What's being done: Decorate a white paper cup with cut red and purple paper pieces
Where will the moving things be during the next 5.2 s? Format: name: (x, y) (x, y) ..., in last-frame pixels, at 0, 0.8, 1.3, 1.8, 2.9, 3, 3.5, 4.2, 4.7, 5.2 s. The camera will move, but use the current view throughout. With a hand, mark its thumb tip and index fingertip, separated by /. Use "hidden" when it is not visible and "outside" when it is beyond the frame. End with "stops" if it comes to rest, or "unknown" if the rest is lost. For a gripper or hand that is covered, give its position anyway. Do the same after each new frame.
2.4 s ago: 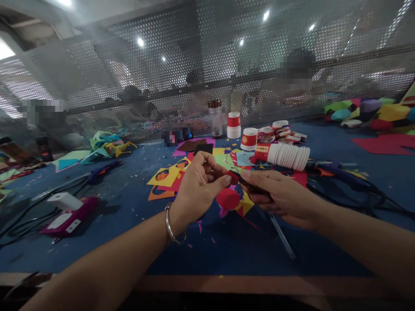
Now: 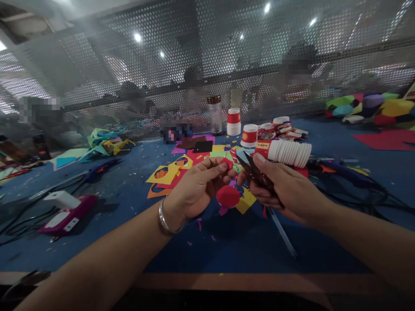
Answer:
dark metal scissors: (255, 173) (254, 178) (253, 177) (253, 180) (247, 182) (247, 182) (247, 182) (259, 177) (264, 176) (252, 175)
small red paper piece: (227, 164) (225, 161) (225, 161) (232, 170) (232, 174) (232, 175) (234, 175) (232, 179) (231, 177) (230, 176)
left hand: (231, 165)/(226, 165) (227, 163)/(224, 162) (231, 163)/(221, 161) (238, 171)/(230, 169) (235, 178)/(211, 166) (235, 179)/(212, 166) (237, 179)/(211, 168) (236, 182)/(233, 173) (235, 180)/(232, 172) (232, 179)/(225, 169)
right hand: (248, 153)/(244, 185) (242, 159)/(242, 190) (243, 159)/(244, 192) (242, 161)/(249, 192) (238, 168)/(249, 198) (237, 168)/(249, 197) (238, 168)/(249, 197) (242, 164)/(259, 179) (255, 179)/(271, 182) (236, 184)/(243, 175)

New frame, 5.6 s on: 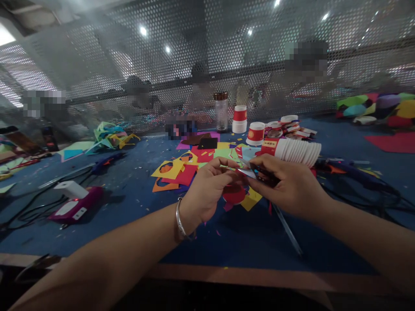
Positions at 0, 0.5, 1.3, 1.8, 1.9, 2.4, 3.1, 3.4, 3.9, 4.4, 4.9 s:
dark metal scissors: (257, 175) (259, 175) (261, 175) (261, 169) (262, 167) (264, 165) (263, 162) (262, 171) stops
small red paper piece: (237, 175) (241, 176) (244, 175) (246, 176) (246, 174) (244, 172) (249, 177) (246, 178) (243, 175) stops
left hand: (243, 173)/(236, 166) (243, 177)/(240, 169) (252, 181)/(243, 171) (250, 181)/(238, 166) (252, 179)/(238, 172) (243, 174)/(247, 174) (239, 177)/(245, 176) (255, 187)/(241, 175) (248, 181)/(239, 176) (253, 179)/(241, 175) (248, 174)/(247, 169)
right hand: (244, 180)/(245, 174) (246, 182)/(245, 172) (250, 181)/(249, 175) (250, 178)/(257, 182) (250, 176)/(258, 181) (249, 176)/(254, 176) (247, 181)/(253, 179) (247, 181)/(252, 185) (243, 179)/(246, 180) (248, 179)/(250, 181) (247, 177)/(246, 180)

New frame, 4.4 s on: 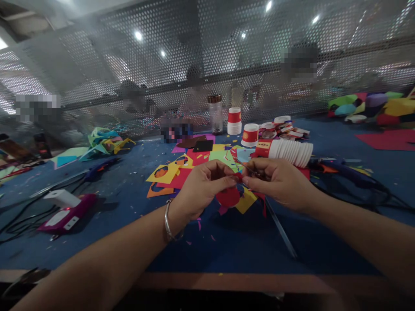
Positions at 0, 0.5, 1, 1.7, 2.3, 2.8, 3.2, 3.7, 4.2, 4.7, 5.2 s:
dark metal scissors: (257, 174) (255, 172) (253, 170) (250, 168) (253, 171) (255, 171) (253, 172) (254, 173) (256, 174) stops
small red paper piece: (237, 177) (237, 176) (236, 176) (236, 179) (237, 178) (233, 170) (232, 167) (235, 168) (236, 172) stops
left hand: (245, 182)/(234, 178) (240, 177)/(239, 172) (238, 178)/(236, 173) (245, 184)/(237, 178) (242, 179)/(235, 177) (238, 171)/(227, 171) (235, 168)/(225, 169) (239, 171)/(228, 170) (243, 171)/(230, 171) stops
right hand: (241, 182)/(244, 184) (240, 180)/(240, 183) (234, 181)/(240, 182) (236, 178)/(243, 185) (239, 181)/(245, 185) (238, 171)/(251, 183) (236, 174)/(244, 188) (237, 174)/(250, 190) (238, 175)/(256, 190) (238, 177)/(255, 191) (239, 179)/(253, 192)

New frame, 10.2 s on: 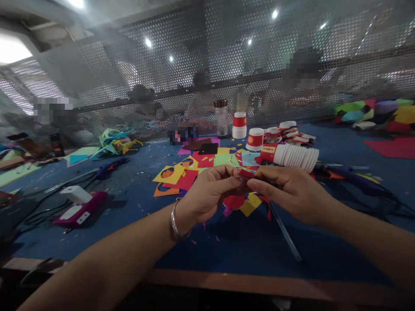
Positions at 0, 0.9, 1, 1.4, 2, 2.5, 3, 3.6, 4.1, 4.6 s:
small red paper piece: (245, 175) (231, 168) (229, 167) (232, 174) (237, 175) (231, 193) hidden hidden hidden hidden
left hand: (252, 180)/(242, 179) (235, 172)/(225, 173) (232, 172)/(221, 172) (237, 177)/(230, 173) (238, 178)/(237, 172) (246, 196)/(254, 188) (252, 212)/(257, 213) (240, 213)/(238, 181) (235, 204)/(235, 176) (237, 201)/(227, 188)
right hand: (245, 182)/(258, 197) (248, 171)/(267, 187) (252, 164)/(271, 181) (262, 180)/(282, 186) (271, 185)/(281, 190) (272, 187)/(279, 188) (268, 186)/(275, 183) (268, 186)/(276, 185) (268, 186)/(278, 187) (303, 166)/(312, 173)

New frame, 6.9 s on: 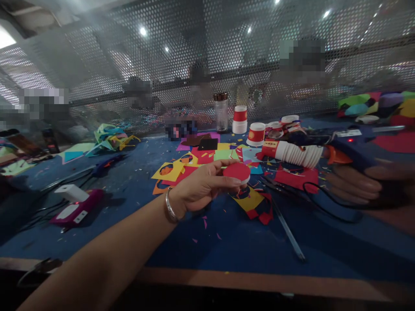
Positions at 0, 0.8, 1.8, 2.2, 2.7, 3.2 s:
cut-down white cup with red top and purple pieces: (237, 174) (231, 168) (247, 183) (251, 173) (256, 174) (245, 170)
blue hot glue gun with orange trigger: (337, 147) (311, 163) (288, 175) (296, 168) (300, 161) (309, 162)
left hand: (241, 184)/(239, 163) (228, 165)/(236, 164) (239, 178)/(248, 178) (240, 163)/(254, 179) (245, 162)/(251, 175) (249, 165)/(249, 166)
right hand: (348, 165)/(371, 193) (301, 177)/(327, 211) (266, 192)/(264, 191) (268, 183)/(263, 184) (273, 182)/(284, 200) (276, 178)/(292, 205)

